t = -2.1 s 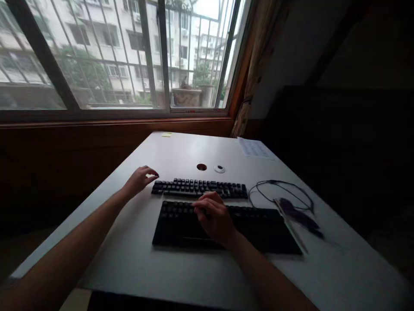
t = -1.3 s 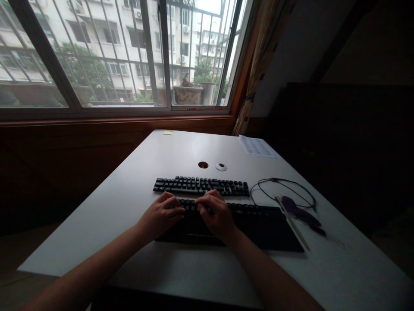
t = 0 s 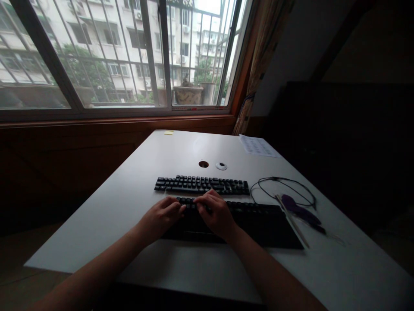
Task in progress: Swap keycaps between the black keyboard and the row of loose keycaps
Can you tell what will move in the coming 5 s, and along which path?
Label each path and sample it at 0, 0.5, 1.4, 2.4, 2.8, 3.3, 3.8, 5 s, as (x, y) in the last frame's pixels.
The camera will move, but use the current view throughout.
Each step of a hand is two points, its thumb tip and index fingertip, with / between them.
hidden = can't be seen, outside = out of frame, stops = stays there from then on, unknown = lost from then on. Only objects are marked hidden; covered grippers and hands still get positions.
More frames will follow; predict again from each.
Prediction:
left hand: (182, 214)/(189, 209) (182, 215)/(186, 212) (183, 214)/(184, 217) (183, 214)/(184, 217) (183, 214)/(184, 217) (184, 214)/(184, 218) (183, 216)/(186, 215) (172, 212)/(174, 197)
right hand: (200, 204)/(194, 204) (200, 205)/(194, 205) (199, 206)/(193, 206) (198, 206)/(193, 208) (197, 207)/(192, 209) (197, 208)/(191, 208) (197, 208)/(191, 209) (192, 232)/(186, 211)

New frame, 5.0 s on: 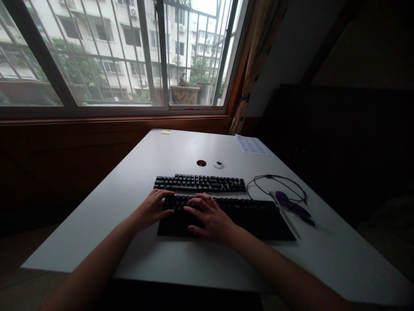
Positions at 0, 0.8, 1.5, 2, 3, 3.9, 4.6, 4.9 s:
right hand: (191, 229)/(185, 209) (191, 230)/(185, 210) (193, 236)/(186, 211) stops

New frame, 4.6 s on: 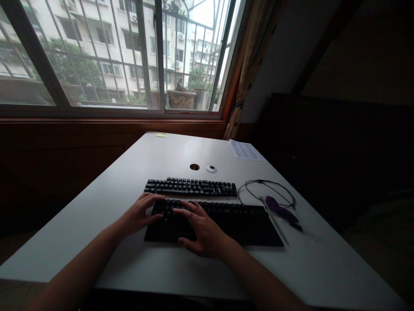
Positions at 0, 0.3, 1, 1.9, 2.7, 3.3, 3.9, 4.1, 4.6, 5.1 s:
black keycap: (168, 179) (168, 179) (168, 179) (168, 179) (167, 177) (163, 169) (172, 187) (176, 192) (181, 202) (183, 209)
left hand: (161, 215)/(165, 200) (161, 214)/(165, 200) (157, 194)/(160, 192) (170, 178)/(168, 177) (169, 177)/(166, 175) (165, 172)/(164, 169) (168, 193)/(172, 188) (171, 197)/(177, 192) (178, 207)/(182, 196) (181, 213)/(183, 201)
right hand: (182, 243)/(176, 213) (182, 242)/(176, 213) (180, 243)/(174, 215) (208, 207)/(204, 200) (212, 204)/(207, 199) (221, 195)/(217, 192) (226, 190)/(223, 187) (210, 197)/(207, 196) (192, 210)/(191, 209) (188, 214)/(185, 210)

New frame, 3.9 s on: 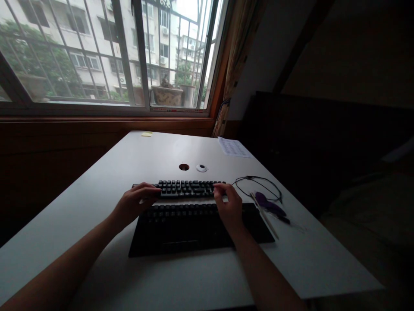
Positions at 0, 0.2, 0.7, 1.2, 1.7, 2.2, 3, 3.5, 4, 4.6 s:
black keycap: (160, 192) (164, 197) (170, 207) (173, 215) (173, 217) (171, 219) (171, 220) (172, 220) (175, 216) (174, 216)
left hand: (156, 199)/(160, 192) (159, 203)/(165, 197) (167, 213)/(171, 201) (170, 219)/(172, 206) (171, 218)/(169, 212) (159, 199)/(158, 201) (157, 199)/(158, 201) (161, 216)/(167, 216) (164, 225)/(169, 225) (165, 224)/(168, 229)
right hand: (217, 190)/(214, 188) (201, 199)/(198, 198) (183, 215)/(182, 214) (178, 220)/(175, 216) (177, 221)/(175, 217) (174, 223)/(172, 221) (174, 222)/(172, 225) (175, 222)/(172, 222) (180, 220)/(176, 214) (180, 219)/(175, 215)

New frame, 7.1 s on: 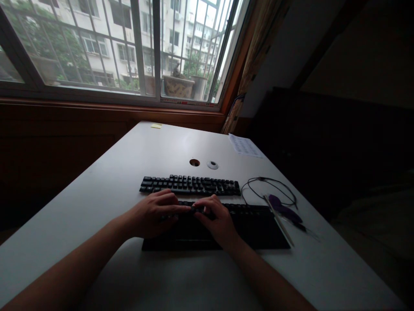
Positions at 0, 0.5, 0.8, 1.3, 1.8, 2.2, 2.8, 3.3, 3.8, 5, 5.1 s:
black keycap: (193, 210) (183, 216) stops
left hand: (175, 217)/(191, 210) (169, 196)/(179, 194) stops
right hand: (196, 212)/(196, 207) (186, 220)/(182, 218) (186, 220)/(182, 218) (186, 220)/(182, 219) (186, 219)/(184, 219) (187, 219)/(183, 218) (186, 219)/(183, 220) (187, 218)/(183, 219) (186, 218)/(184, 221) (185, 221)/(183, 219) (184, 225)/(182, 219)

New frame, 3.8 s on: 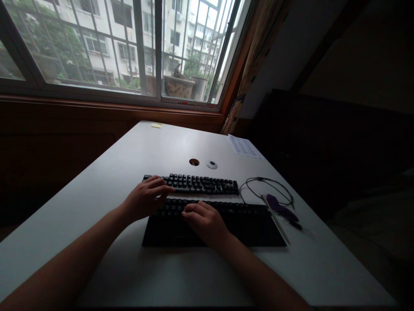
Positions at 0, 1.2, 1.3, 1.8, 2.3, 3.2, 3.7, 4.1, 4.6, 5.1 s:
left hand: (167, 193)/(175, 192) (167, 192)/(176, 193) (167, 192)/(175, 193) (166, 192)/(173, 192) (163, 190)/(171, 189) (160, 173)/(161, 173) (172, 174)/(172, 172) (170, 174)/(170, 173) (171, 175)/(170, 173) (173, 177)/(173, 175)
right hand: (185, 216)/(183, 218) (184, 219)/(182, 217) (183, 223)/(182, 217) (185, 226)/(184, 217) (191, 227)/(184, 215) (188, 228)/(184, 221) (194, 226)/(189, 223) (197, 222)/(193, 221) (204, 216)/(199, 214) (210, 203)/(207, 203)

